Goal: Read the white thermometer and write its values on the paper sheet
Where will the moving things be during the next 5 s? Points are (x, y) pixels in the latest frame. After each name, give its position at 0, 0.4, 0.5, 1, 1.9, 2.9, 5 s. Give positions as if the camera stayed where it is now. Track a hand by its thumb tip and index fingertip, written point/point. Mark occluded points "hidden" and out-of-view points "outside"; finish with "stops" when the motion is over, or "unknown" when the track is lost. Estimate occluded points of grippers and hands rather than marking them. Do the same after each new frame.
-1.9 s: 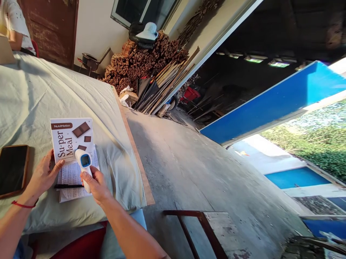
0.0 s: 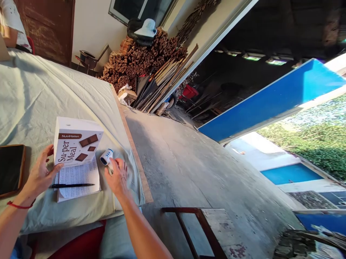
black pen: (72, 186) (74, 187) (90, 178) (109, 174) (108, 174) (108, 173) (70, 180)
left hand: (63, 161)/(54, 146) (64, 166)/(57, 154) (64, 167)/(55, 154) (67, 174)/(57, 154) (67, 173)/(56, 153) (67, 174)/(55, 152) (63, 158)/(56, 148)
right hand: (105, 169)/(106, 161) (85, 186)/(84, 186) (92, 180)/(91, 180) (95, 173)/(97, 174) (95, 173)/(96, 174) (96, 173)/(97, 174) (101, 168)/(106, 158)

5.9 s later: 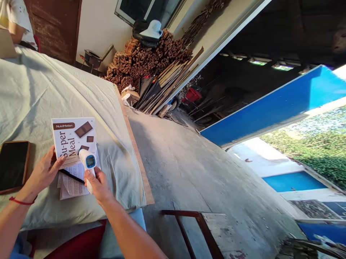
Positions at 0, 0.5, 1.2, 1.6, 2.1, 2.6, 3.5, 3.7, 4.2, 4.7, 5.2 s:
white infrared thermometer: (89, 165) (88, 168) (95, 175) (114, 160) (118, 163) stops
black pen: (74, 177) (74, 177) (74, 177) (74, 177) (79, 179) (121, 168) (116, 170) stops
white Super Meal box: (75, 140) (74, 141) (73, 140) (74, 141) (82, 142) (77, 144) stops
left hand: (65, 156)/(64, 150) (64, 157)/(63, 150) (65, 156)/(64, 148) (67, 157)/(63, 146) (68, 160)/(58, 142) (67, 164)/(60, 149) (68, 170)/(55, 152) stops
right hand: (86, 170)/(86, 175) (86, 171)/(84, 177) (90, 180)/(87, 186) (110, 167)/(115, 160) (83, 183)/(85, 181) (106, 171)/(105, 171) (100, 171)/(101, 171) stops

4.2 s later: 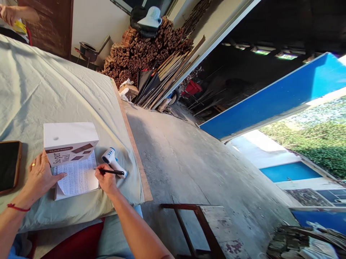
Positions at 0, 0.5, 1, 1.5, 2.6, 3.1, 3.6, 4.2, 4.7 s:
white infrared thermometer: (114, 162) (114, 162) (114, 162) (114, 162) (114, 162) (114, 162) (110, 160) (88, 162) (79, 165)
black pen: (110, 171) (110, 171) (111, 171) (110, 172) (114, 173) (84, 186) (72, 176) stops
right hand: (97, 170)/(97, 170) (97, 170)/(97, 170) (98, 170)/(97, 170) (98, 170)/(98, 170) (101, 168)/(101, 169) (94, 176)/(90, 174) (107, 166)/(111, 156) (90, 164)/(91, 170) (82, 166)/(82, 172)

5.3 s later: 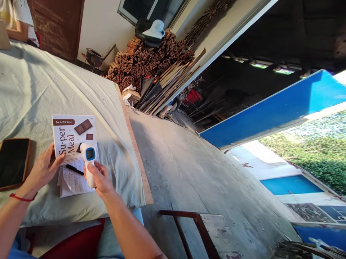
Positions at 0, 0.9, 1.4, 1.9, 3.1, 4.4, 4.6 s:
white infrared thermometer: (89, 161) (114, 159) (119, 164) stops
black pen: (77, 171) (77, 171) (88, 173) (123, 172) (113, 171) stops
white Super Meal box: (74, 137) (74, 139) (78, 141) hidden (77, 144) stops
right hand: (88, 163)/(87, 169) (111, 166)/(114, 160) (91, 180)/(90, 176) (103, 171)/(104, 170) (98, 172)/(97, 173) stops

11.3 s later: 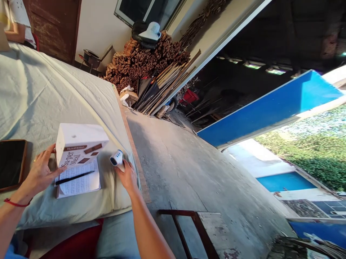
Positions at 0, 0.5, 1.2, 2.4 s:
black pen: (75, 177) (75, 177) (115, 171) (111, 173)
right hand: (116, 167)/(119, 161) (92, 174)/(89, 170) (100, 171)/(100, 172) (98, 172)/(97, 173)

